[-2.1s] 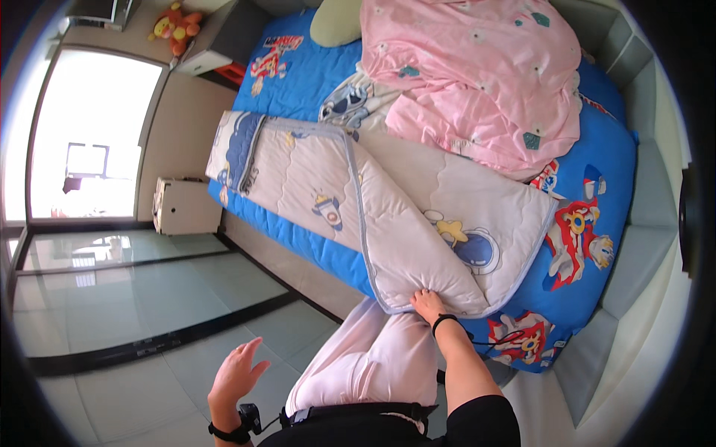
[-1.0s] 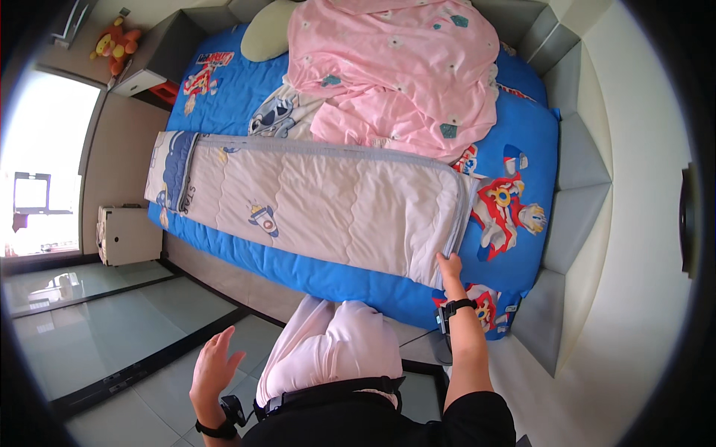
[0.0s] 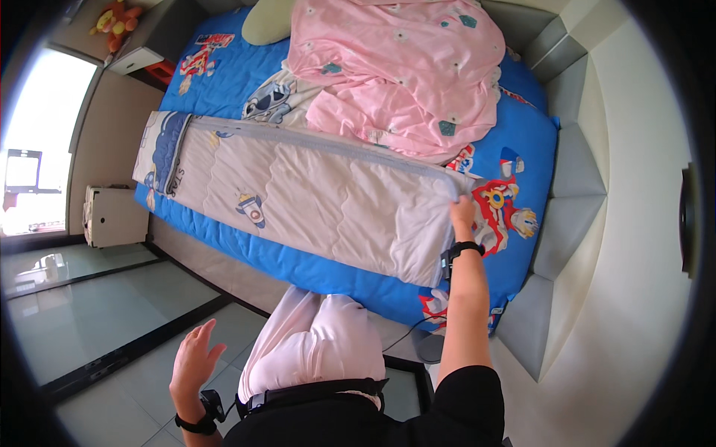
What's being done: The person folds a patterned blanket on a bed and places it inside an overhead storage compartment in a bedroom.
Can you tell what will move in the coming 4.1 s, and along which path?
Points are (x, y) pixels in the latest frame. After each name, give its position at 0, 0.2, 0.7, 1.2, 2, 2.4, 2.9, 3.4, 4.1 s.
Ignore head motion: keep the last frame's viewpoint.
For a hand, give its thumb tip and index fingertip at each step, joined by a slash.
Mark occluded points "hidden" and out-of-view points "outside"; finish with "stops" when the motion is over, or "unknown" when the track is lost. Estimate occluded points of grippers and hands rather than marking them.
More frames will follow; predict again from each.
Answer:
astronaut-patterned blanket: (308, 196) (311, 196) (306, 197) (307, 197) (308, 199) (307, 193) (307, 188) (303, 189) (240, 174)
right hand: (452, 200)/(460, 203) (461, 203)/(468, 202) (433, 275)/(441, 265) (429, 284)/(439, 281) (449, 273)/(451, 275) (448, 220)/(457, 225) (453, 228)/(467, 233) (439, 229)/(455, 219) (244, 164)/(259, 134)

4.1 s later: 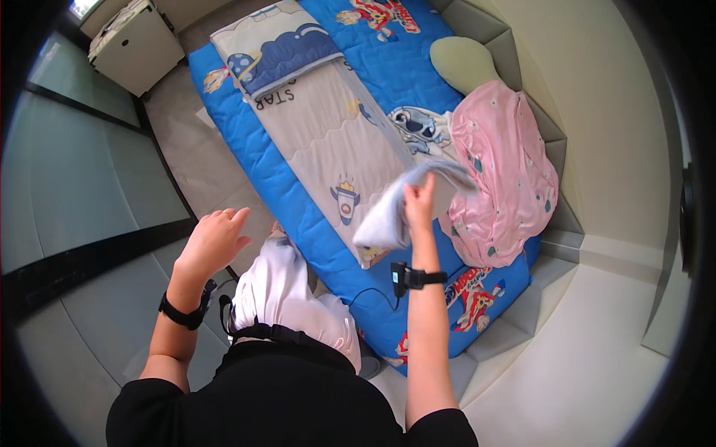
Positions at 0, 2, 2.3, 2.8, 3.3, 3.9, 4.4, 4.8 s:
astronaut-patterned blanket: (330, 145) (312, 121) (312, 121) (312, 121) (312, 115) (312, 101) (318, 123) (318, 128)
left hand: (247, 241)/(245, 213) (266, 158)/(273, 138) (261, 127)/(270, 112) (276, 96)/(283, 87) (289, 107)/(293, 85) (288, 72)/(296, 67) (311, 144)/(315, 130) (337, 174)/(330, 170)
right hand: (404, 189)/(426, 176) (338, 298)/(351, 286) (326, 288)/(342, 276) (280, 281)/(304, 275) (283, 264)/(305, 257) (278, 253)/(299, 248) (280, 265)/(301, 256) (264, 297)/(284, 294)

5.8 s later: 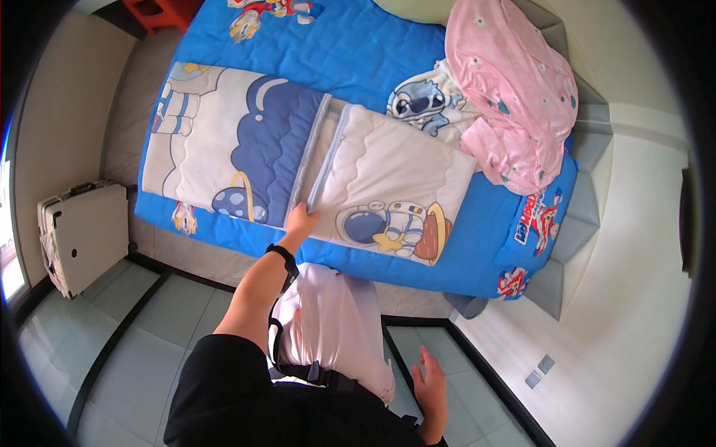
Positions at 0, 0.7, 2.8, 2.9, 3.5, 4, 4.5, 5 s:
left hand: (320, 212)/(309, 208) (351, 138)/(336, 123) (287, 322)/(267, 313) (276, 321)/(256, 307) (170, 264)/(160, 242) (174, 202)/(171, 193) (187, 183)/(188, 189) (199, 192)/(193, 183)
right hand: (414, 368)/(424, 350) (412, 370)/(420, 352) (426, 329)/(434, 310) (427, 330)/(436, 310) (359, 329)/(368, 310) (342, 336)/(350, 313) (351, 358)/(364, 334) (331, 327)/(346, 306)

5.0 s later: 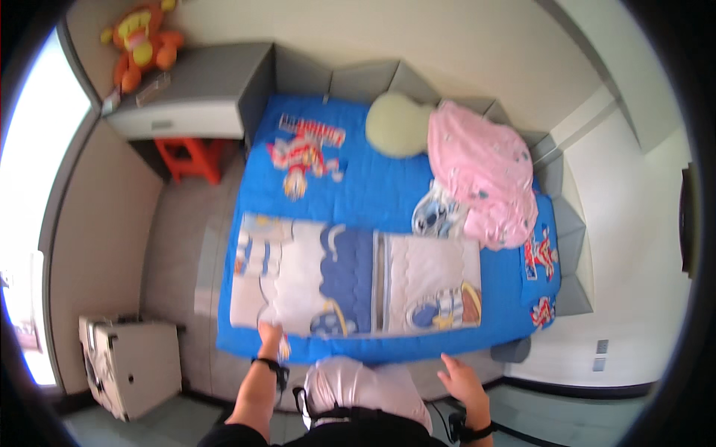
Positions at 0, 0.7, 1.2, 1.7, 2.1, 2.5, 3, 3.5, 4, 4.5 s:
astronaut-patterned blanket: (356, 279) (368, 280) (376, 278) (367, 280) (365, 278) (367, 284) (425, 283) (422, 287) (428, 282) (401, 283)
left hand: (279, 322)/(269, 316) (329, 312)/(324, 304) (361, 297)/(347, 282) (347, 292)/(339, 281) (338, 298)/(332, 289) (337, 298)/(329, 286) (330, 293)/(322, 280) (380, 290)/(368, 275) (411, 308)/(402, 294) (287, 304)/(274, 304)
right hand: (439, 374)/(444, 356) (402, 339)/(406, 332) (423, 383)/(427, 372) (403, 347)/(406, 333) (377, 303)/(392, 289) (423, 296)/(425, 287) (552, 298)/(558, 290) (436, 335)/(438, 326) (453, 348)/(451, 347) (451, 363)/(451, 361)

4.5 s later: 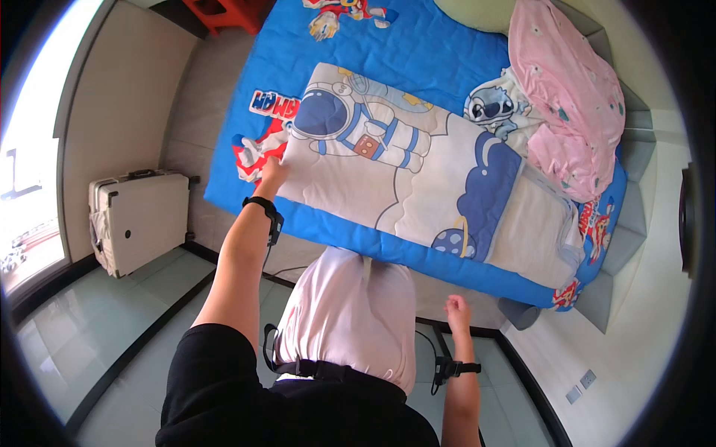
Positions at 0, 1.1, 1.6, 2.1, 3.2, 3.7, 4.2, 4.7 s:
astronaut-patterned blanket: (431, 179) (390, 172) (399, 184) (399, 184) (414, 189) (404, 190) (413, 195) (410, 194)
left hand: (289, 165)/(277, 162) (241, 137)/(236, 131) (299, 168)/(296, 158) (376, 258)/(379, 235) (433, 338)/(433, 312) (435, 337)/(436, 311) (439, 334)/(440, 307) (445, 330)/(449, 301)
right hand: (447, 300)/(448, 297) (438, 277)/(442, 266) (451, 299)/(458, 289) (484, 303)/(489, 296) (542, 219)/(543, 214) (505, 257)/(501, 253) (531, 246)/(533, 240) (521, 267)/(524, 266)

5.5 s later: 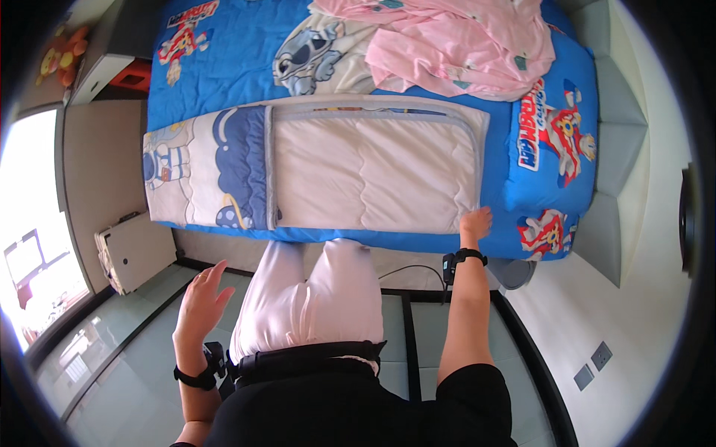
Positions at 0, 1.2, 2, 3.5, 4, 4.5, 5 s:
astronaut-patterned blanket: (315, 165) (312, 167) (315, 157) (327, 159) (332, 158) (333, 165) (336, 169)
left hand: (228, 292)/(221, 264) (238, 319)/(231, 301) (241, 313)/(233, 290) (242, 303)/(232, 277) (243, 302)/(236, 275) (244, 302)/(238, 275) (252, 308)/(246, 280)
right hand: (472, 210)/(481, 210) (286, 179)/(298, 172) (337, 150)/(348, 135) (413, 172)/(412, 165) (448, 199)/(460, 199) (456, 193)/(470, 191) (461, 150)/(454, 133)

